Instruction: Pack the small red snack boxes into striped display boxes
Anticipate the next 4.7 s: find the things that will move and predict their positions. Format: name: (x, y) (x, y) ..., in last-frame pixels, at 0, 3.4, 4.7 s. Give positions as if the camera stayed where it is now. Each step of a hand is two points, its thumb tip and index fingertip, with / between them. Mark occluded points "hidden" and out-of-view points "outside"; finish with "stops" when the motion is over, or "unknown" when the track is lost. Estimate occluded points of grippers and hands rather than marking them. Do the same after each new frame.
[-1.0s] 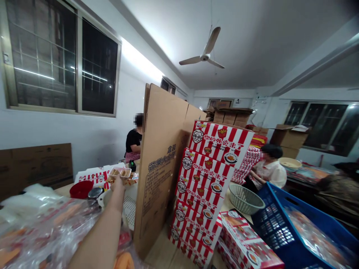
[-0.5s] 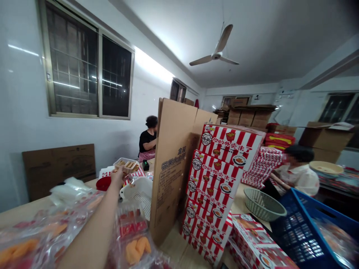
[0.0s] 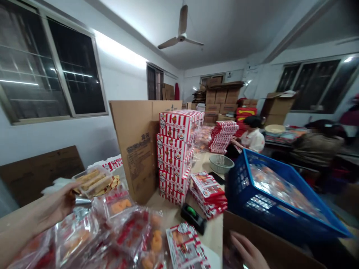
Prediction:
clear plastic tray of biscuits: (91, 180) (104, 165) (239, 195)
yellow striped snack wrapper: (111, 185) hidden (257, 208)
left hand: (81, 185)/(92, 183) (100, 168)/(101, 171) (230, 186)/(223, 188)

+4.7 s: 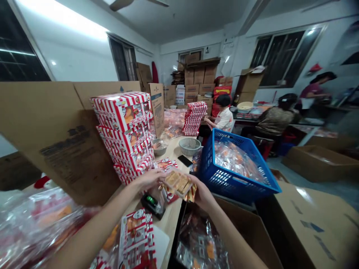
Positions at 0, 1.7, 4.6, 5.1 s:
clear plastic tray of biscuits: (177, 182) (178, 160) hidden hidden
left hand: (169, 175)/(164, 177) (175, 152)/(174, 153) unknown
right hand: (189, 177)/(184, 175) (184, 157)/(186, 156) unknown

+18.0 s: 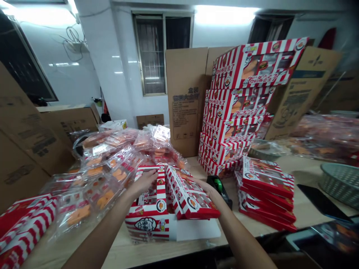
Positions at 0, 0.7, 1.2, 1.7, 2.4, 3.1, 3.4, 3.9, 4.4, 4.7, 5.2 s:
bunch of small red snack boxes: (188, 193) (186, 190) (184, 187) (180, 187) (180, 186) (179, 188) (177, 188) (176, 191) (175, 191) (169, 191) (169, 191)
left hand: (160, 174)/(163, 175) (165, 180)/(166, 176) (168, 193)/(169, 186) (173, 202)/(163, 179) (175, 200)/(171, 182) (172, 193)/(170, 188) (170, 191)/(169, 187) (160, 188)/(156, 186) (131, 174)/(139, 173) (136, 177)/(132, 170) (143, 174)/(141, 167)

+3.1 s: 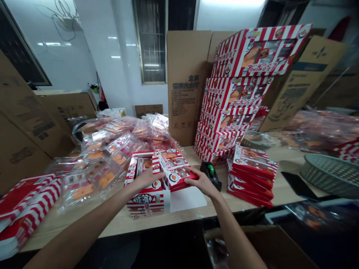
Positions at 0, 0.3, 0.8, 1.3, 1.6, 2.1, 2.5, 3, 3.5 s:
red-and-white striped display box: (146, 184) (146, 184) (145, 185) (144, 182) (146, 182) (144, 182) (145, 182) (144, 182) (133, 195)
bunch of small red snack boxes: (175, 169) (173, 168) (172, 171) (171, 172) (166, 172) (166, 172) (165, 173) hidden hidden
left hand: (168, 172)/(167, 169) (167, 170)/(166, 168) (158, 168)/(154, 167) (131, 156)/(138, 156) (136, 159)/(132, 154) (142, 157)/(140, 151) (149, 158)/(146, 152) (132, 156)/(136, 155) (121, 169)/(128, 171)
right hand: (183, 180)/(182, 167) (176, 183)/(177, 168) (180, 168)/(182, 160) (173, 163)/(173, 155) (167, 162)/(168, 154) (167, 161)/(167, 153) (162, 155)/(164, 149) unknown

